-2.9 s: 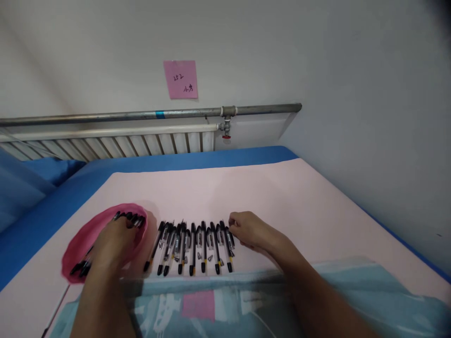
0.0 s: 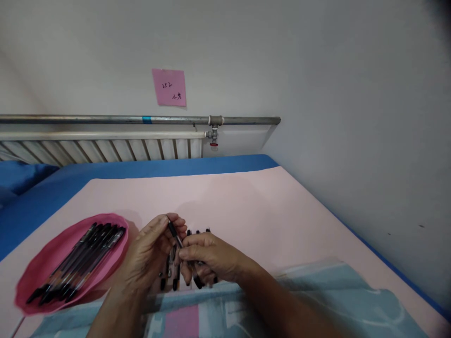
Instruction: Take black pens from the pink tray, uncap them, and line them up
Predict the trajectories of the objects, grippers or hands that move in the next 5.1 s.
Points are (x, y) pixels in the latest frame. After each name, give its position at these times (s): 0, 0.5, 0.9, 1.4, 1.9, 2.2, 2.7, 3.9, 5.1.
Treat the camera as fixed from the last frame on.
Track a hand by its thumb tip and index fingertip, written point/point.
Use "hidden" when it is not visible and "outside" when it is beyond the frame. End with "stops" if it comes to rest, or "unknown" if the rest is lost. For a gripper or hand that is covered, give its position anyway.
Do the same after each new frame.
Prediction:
black pen with clear barrel: (183, 252) (184, 253) (185, 250) (184, 250) (184, 252) (184, 251) (181, 255) (185, 248) (180, 287)
left hand: (170, 217)/(174, 215) (170, 218)/(175, 214) (169, 216)/(177, 212) (170, 216)/(175, 214) (170, 216)/(173, 217) (170, 217)/(173, 216) (160, 214)/(161, 215) (173, 215)/(179, 216) (199, 246)/(188, 255)
right hand: (181, 251)/(181, 261) (181, 251)/(182, 260) (180, 249)/(181, 258) (181, 251)/(181, 259) (180, 251)/(183, 260) (180, 253)/(182, 260) (178, 259)/(184, 265) (181, 248)/(184, 254) (228, 197)/(230, 201)

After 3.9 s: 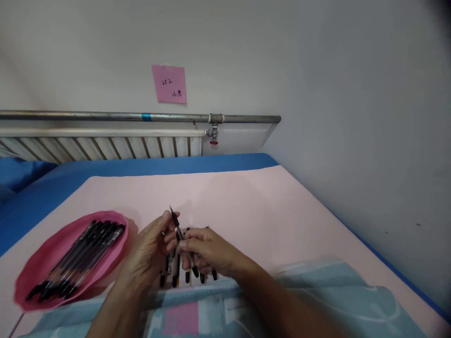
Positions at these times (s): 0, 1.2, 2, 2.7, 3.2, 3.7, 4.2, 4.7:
black pen with clear barrel: (185, 245) (179, 283) (190, 245) (230, 234) (223, 251) stops
thin black ink refill: hidden (221, 210) (216, 258) (246, 252) (235, 262) (224, 248) stops
left hand: (172, 212)/(179, 213) (199, 243)/(187, 252) (186, 224)/(180, 233) (195, 228)/(194, 232) (194, 227)/(193, 232) (196, 231)/(195, 231) (187, 220)/(196, 223) (196, 225)/(208, 227)
right hand: (181, 246)/(183, 251) (228, 195)/(229, 199) (192, 234)/(195, 235) (228, 225)/(233, 225) (224, 238)/(223, 234) (227, 222)/(224, 223) (223, 227)/(219, 231) (199, 251)/(193, 248)

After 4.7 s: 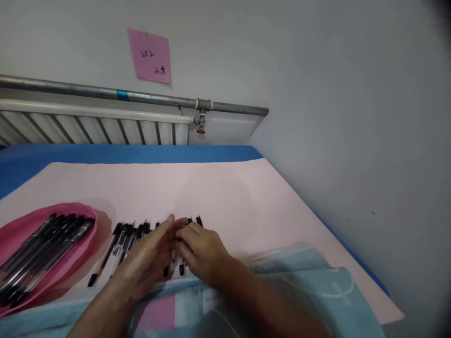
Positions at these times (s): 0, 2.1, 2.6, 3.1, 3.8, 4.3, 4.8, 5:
black pen with clear barrel: hidden hidden hidden hidden (175, 233) (177, 242) (174, 237) (181, 244)
clear and black pen cap: hidden hidden hidden hidden (190, 219) (204, 214) (194, 239) hidden
short black pen grip: hidden hidden hidden hidden hidden (188, 234) (178, 217) (175, 218)
small silver pen tip: hidden hidden hidden hidden hidden (195, 227) (179, 207) (172, 207)
left hand: (175, 217)/(189, 219) (69, 211)/(69, 208) unknown
right hand: (178, 244)/(172, 241) (210, 218)/(205, 219) (210, 221)/(204, 223) (211, 222)/(206, 224) (194, 220)/(186, 217) (214, 203)/(209, 206) (175, 245)/(177, 248) (177, 242)/(177, 251)

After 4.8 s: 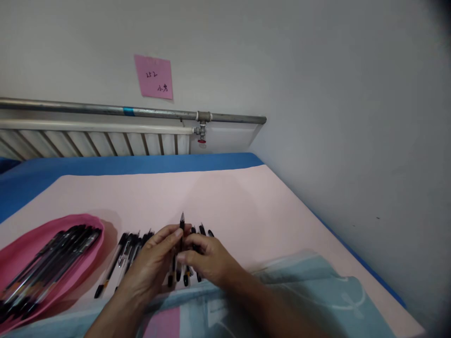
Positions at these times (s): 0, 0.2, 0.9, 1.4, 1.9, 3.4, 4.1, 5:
black pen with clear barrel: (178, 246) (185, 254) (182, 264) (182, 265) (182, 266) (181, 263) (181, 262) (187, 255)
short black pen grip: (182, 226) (179, 228) (171, 238) (170, 241) (169, 240) (169, 236) (169, 234) (130, 223)
small silver pen tip: (183, 217) (176, 216) (167, 228) hidden hidden hidden hidden hidden
left hand: (183, 230)/(185, 228) (174, 225)/(182, 221) (167, 227)/(170, 226) (170, 224)/(171, 233) (169, 224)/(171, 231) (168, 224)/(171, 228) (167, 223)/(168, 228) (130, 216)/(133, 217)
right hand: (179, 255)/(181, 258) (181, 251)/(181, 261) (180, 261)/(177, 274) (176, 263)/(182, 268) (175, 265)/(181, 270) (174, 261)/(181, 266) (175, 261)/(181, 266) (182, 260)/(187, 264)

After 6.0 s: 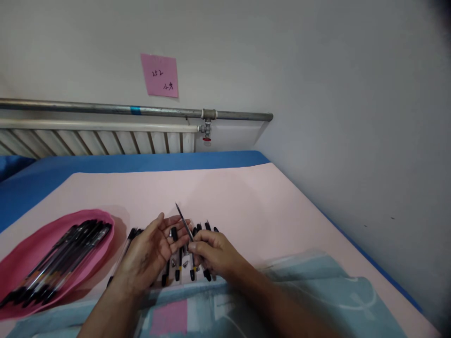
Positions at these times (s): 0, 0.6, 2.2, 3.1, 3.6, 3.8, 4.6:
black pen with clear barrel: (195, 243) (190, 247) (199, 247) (232, 232) (230, 223) (213, 230) (208, 237)
clear and black pen cap: hidden hidden hidden (235, 228) (234, 222) (222, 234) (216, 237)
thin black ink refill: (190, 234) (184, 238) (191, 252) (228, 232) (228, 235) hidden hidden
short black pen grip: (174, 234) (168, 230) hidden (180, 239) (188, 241) (193, 242) (200, 233)
small silver pen tip: (170, 236) hidden hidden hidden (183, 243) hidden hidden
left hand: (168, 216)/(178, 217) (168, 219)/(172, 214) (185, 225)/(189, 225) (182, 226)/(189, 225) (181, 221)/(193, 223) (182, 221)/(197, 224) (200, 235)/(199, 229)
right hand: (191, 245)/(194, 252) (188, 249)/(190, 260) (194, 241)/(198, 242) (230, 231)/(232, 235) (225, 225)/(227, 230) (210, 234)/(207, 235) (204, 238)/(204, 240)

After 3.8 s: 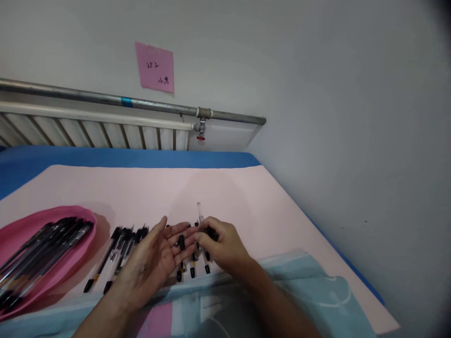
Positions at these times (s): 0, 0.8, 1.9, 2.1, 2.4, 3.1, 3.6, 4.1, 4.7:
black pen with clear barrel: (203, 230) (197, 237) (181, 253) (182, 254) (183, 253) (186, 254) (220, 239) (214, 244) (213, 245)
clear and black pen cap: (211, 234) (206, 237) (194, 255) (194, 255) (194, 252) (194, 250) (223, 233) (223, 235) (222, 238)
short black pen grip: (182, 242) (189, 233) (164, 223) (166, 223) (171, 226) (177, 228) (211, 221) (207, 225) (206, 225)
left hand: (171, 220)/(186, 224) (190, 236)/(188, 229) (162, 219)/(165, 215) (166, 220)/(167, 217) (171, 222)/(172, 220) (179, 223)/(180, 228) (176, 224)/(180, 224) (176, 225)/(180, 224) (179, 228)/(180, 227)
right hand: (199, 234)/(196, 235) (193, 238)/(193, 240) (176, 261)/(177, 265) (177, 260)/(178, 265) (177, 256)/(179, 262) (176, 254)/(174, 258) (217, 235)/(220, 238) (216, 239)/(217, 239) (218, 242)/(216, 243)

